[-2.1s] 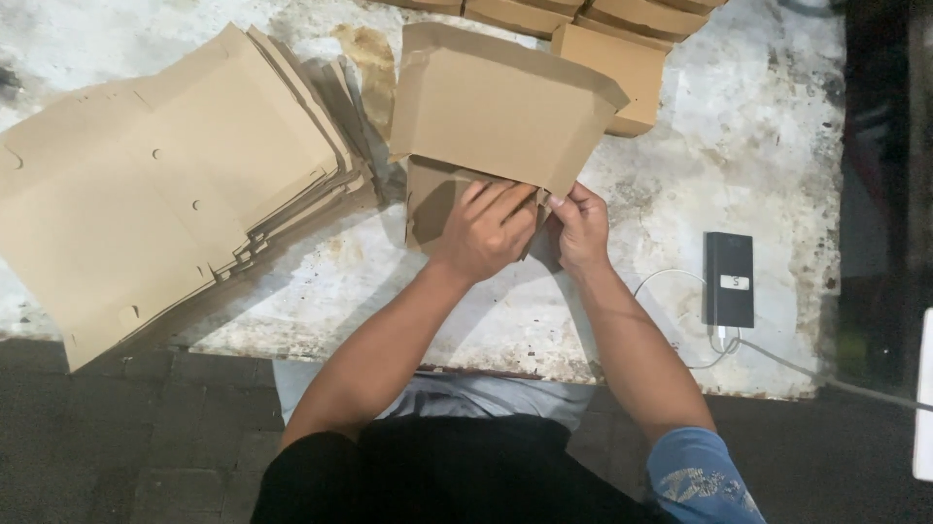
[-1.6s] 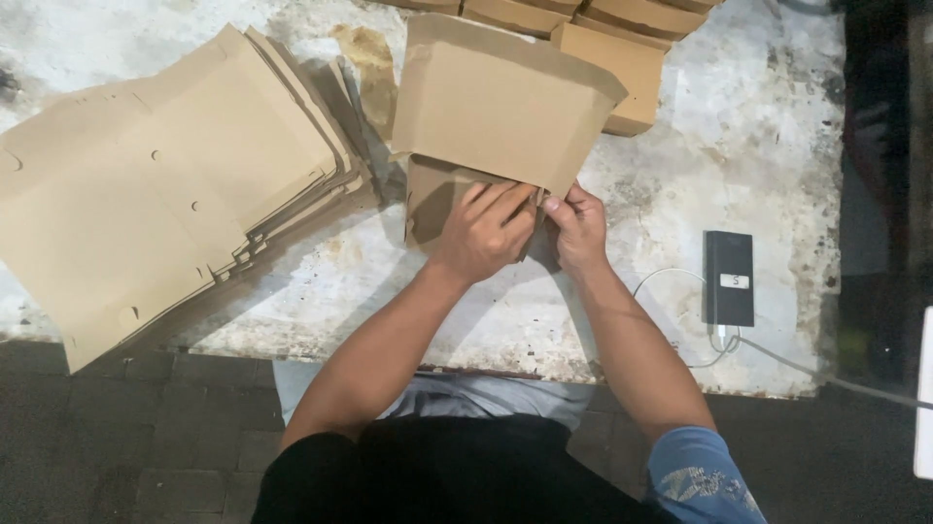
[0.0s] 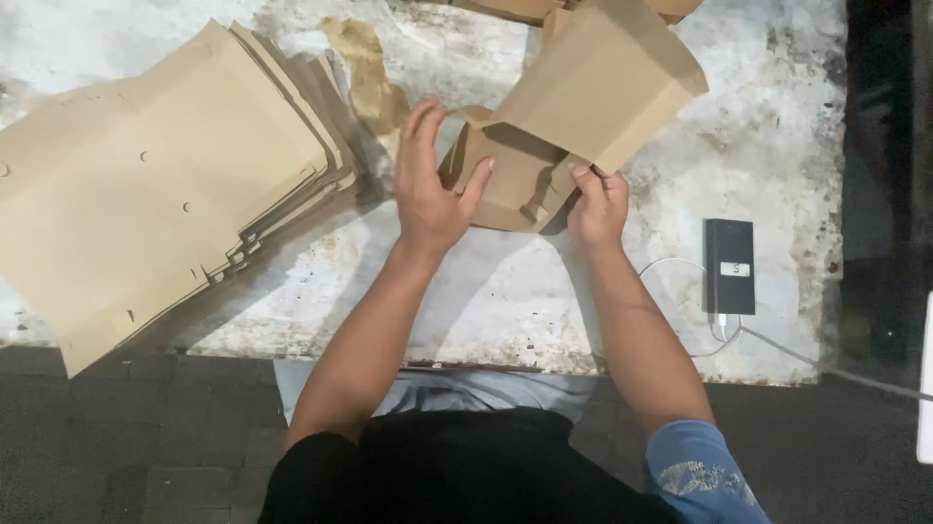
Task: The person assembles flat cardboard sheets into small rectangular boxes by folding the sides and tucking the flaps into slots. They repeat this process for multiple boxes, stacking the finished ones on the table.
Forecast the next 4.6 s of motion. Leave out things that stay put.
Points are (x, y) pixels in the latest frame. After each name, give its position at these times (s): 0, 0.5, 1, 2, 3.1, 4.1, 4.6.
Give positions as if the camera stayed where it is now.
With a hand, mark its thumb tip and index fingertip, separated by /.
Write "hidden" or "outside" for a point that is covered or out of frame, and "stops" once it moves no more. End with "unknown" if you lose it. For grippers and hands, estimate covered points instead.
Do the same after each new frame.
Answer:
brown cardboard box: (551, 134) (561, 169) (561, 157) (559, 148) (582, 228) (574, 187) (530, 166)
left hand: (492, 159)/(448, 121) (501, 174)/(501, 159) (536, 196)/(550, 180) (517, 177)/(527, 173) (529, 189)/(529, 187) (528, 185)/(513, 182) (474, 145)/(470, 124)
right hand: (577, 168)/(574, 152) (592, 173)/(594, 149) (594, 187)/(591, 187) (583, 185)/(577, 199) (605, 221)/(607, 215) (588, 170)/(612, 146) (611, 164)/(592, 125)

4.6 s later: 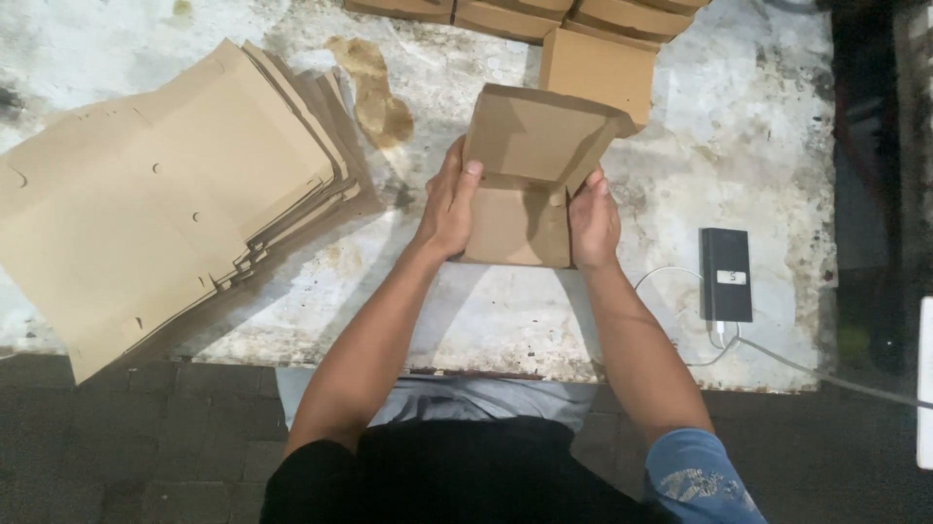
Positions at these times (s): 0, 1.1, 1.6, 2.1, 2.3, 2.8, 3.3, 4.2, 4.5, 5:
brown cardboard box: (528, 178) (477, 175) (478, 162) (478, 166) (479, 166) (475, 171) stops
left hand: (473, 157)/(470, 137) (563, 249)/(531, 219) (531, 207)/(527, 211) (540, 214)/(531, 222) (538, 213)/(530, 224) (536, 213)/(532, 224) (543, 217)/(542, 216) (536, 218)/(531, 224) (545, 225)/(540, 227) (544, 224)/(545, 211)
right hand: (606, 175)/(587, 138) (536, 239)/(548, 210) (568, 213)/(566, 205) (547, 221)/(551, 216) (545, 223)/(553, 218) (547, 218)/(553, 215) (547, 224)/(548, 216) (548, 219)/(555, 216) (553, 219)/(559, 219) (558, 221)/(557, 222)

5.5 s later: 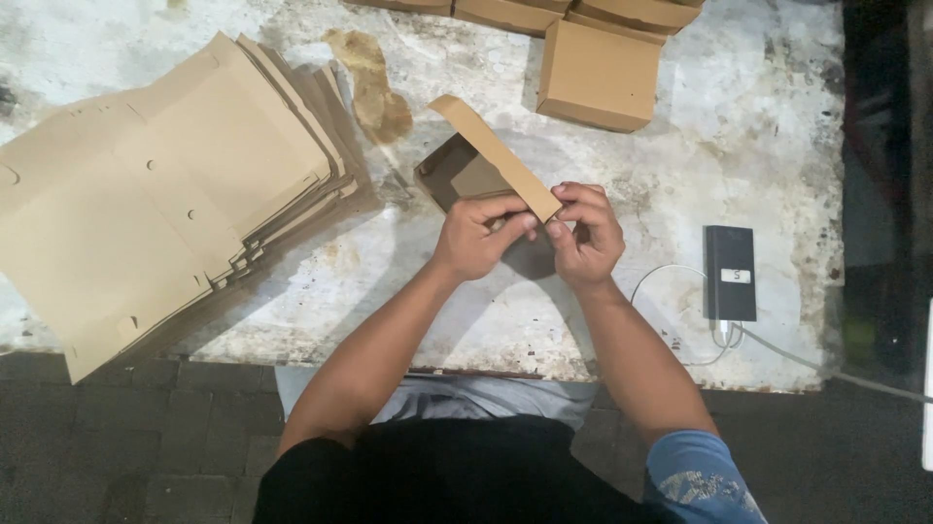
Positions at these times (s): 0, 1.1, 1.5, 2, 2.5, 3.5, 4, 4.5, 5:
brown cardboard box: (484, 170) (542, 189) (505, 163) (549, 165) (563, 164) (561, 162) (563, 161) (508, 140) (526, 147)
left hand: (537, 221)/(543, 215) (484, 167)/(465, 157) (477, 177)/(484, 171) (529, 203)/(531, 205) (537, 208)/(538, 210) (539, 209)/(535, 213) (546, 210)/(539, 210) (455, 153)/(445, 159) (487, 169)/(480, 170)
right hand: (550, 221)/(555, 215) (630, 176)/(629, 158) (570, 210)/(571, 204) (543, 212)/(553, 207) (553, 206)/(551, 208) (549, 206)/(548, 196) (548, 213)/(543, 210) (577, 172)/(606, 144) (520, 234)/(562, 154)

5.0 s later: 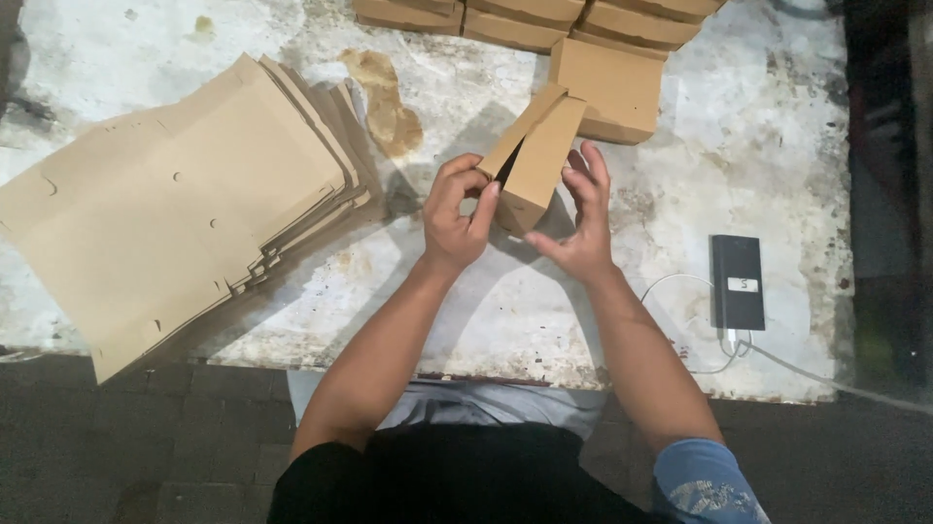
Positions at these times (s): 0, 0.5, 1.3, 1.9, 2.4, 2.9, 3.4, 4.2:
brown cardboard box: (531, 160) (531, 155) (520, 144) (536, 148) (677, 67) (654, 80) stops
die-cut cardboard box blank: (175, 213) (175, 213) (175, 213) (175, 213) (175, 213) (175, 213) (148, 215) (140, 205)
left hand: (493, 181)/(487, 183) (503, 192)/(505, 172) (528, 207)/(516, 189) (517, 182)/(492, 177) (596, 91)/(633, 92) (479, 164)/(472, 154) (289, 226)/(275, 200) (258, 195)/(246, 208)
right hand: (525, 244)/(566, 167) (536, 216)/(553, 174) (534, 226)/(539, 180) (532, 229)/(542, 195) (528, 239)/(516, 232) (518, 244)/(511, 234) stops

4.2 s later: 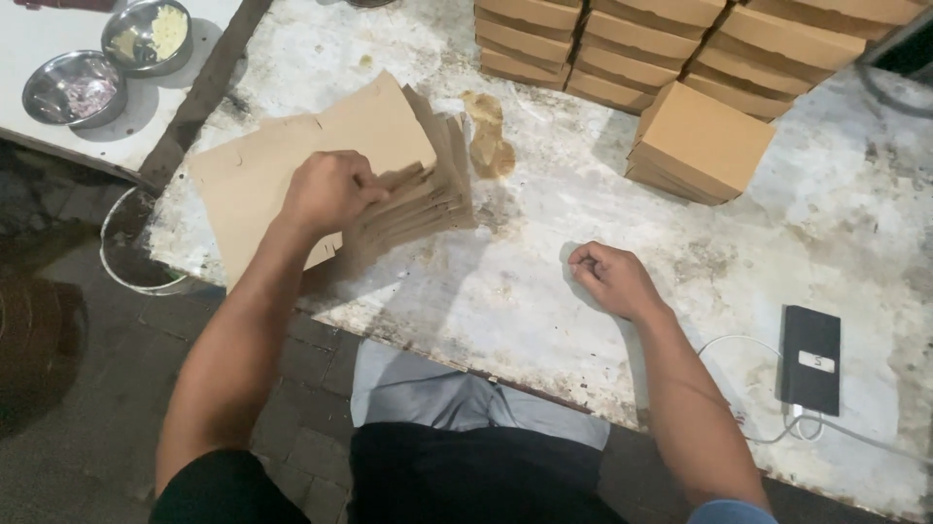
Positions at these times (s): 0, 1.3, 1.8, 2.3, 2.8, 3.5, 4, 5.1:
die-cut cardboard box blank: (303, 172) (610, 161) (619, 169) (606, 135) (597, 135) (597, 139) (596, 140) (649, 154)
left hand: (381, 185)/(369, 193) (549, 296)/(565, 265) (591, 281)/(587, 279) (598, 232)/(599, 231) (596, 231)/(594, 226) (601, 238)/(604, 226) (602, 244)/(603, 223) (567, 206)/(541, 177)
right hand: (577, 270)/(574, 263) (637, 226)/(648, 216) (633, 242)/(652, 219) (645, 219)/(639, 219) (619, 231)/(634, 208) (608, 240)/(634, 210) (609, 241)/(634, 212) (700, 230)/(714, 235)

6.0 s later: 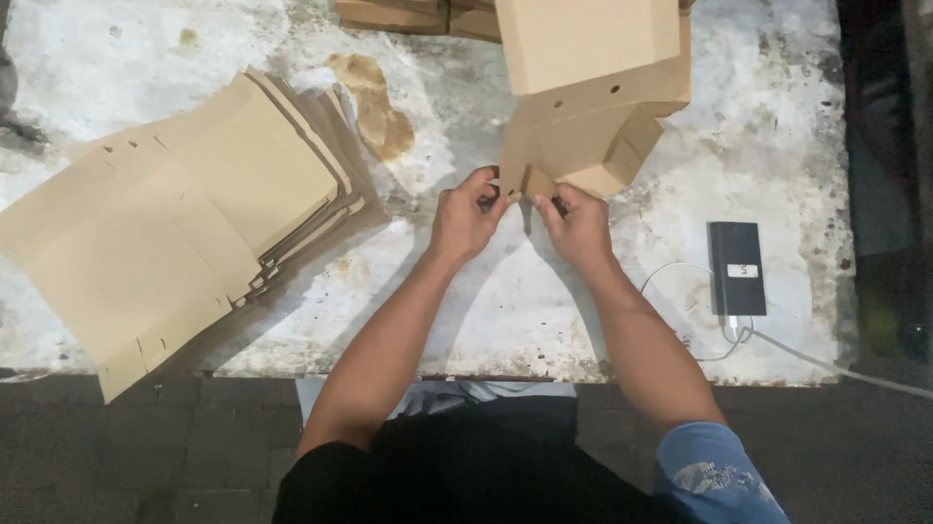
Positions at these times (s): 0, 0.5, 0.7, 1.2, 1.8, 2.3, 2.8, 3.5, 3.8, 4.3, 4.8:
die-cut cardboard box blank: (586, 102) (587, 107) (588, 106) (574, 100) (575, 114) (522, 101) (522, 117) (491, 142) (489, 145) stops
left hand: (511, 200)/(505, 178) (512, 201)/(507, 185) (515, 200)/(507, 184) (523, 203)/(517, 194) (510, 199)/(495, 200) (448, 181)/(440, 183) (564, 163)/(546, 142) (539, 183)/(540, 179) (541, 192)/(542, 190) (537, 189)/(540, 181) (527, 189)/(532, 182)
right hand: (537, 198)/(547, 208) (529, 208)/(528, 197) (528, 206)/(528, 193) (527, 208)/(526, 190) (536, 214)/(521, 203) (574, 179)/(610, 170) (549, 191)/(589, 152) (561, 179)/(553, 188) (556, 182)/(548, 187) (547, 189)/(551, 194) (534, 193)/(541, 175)

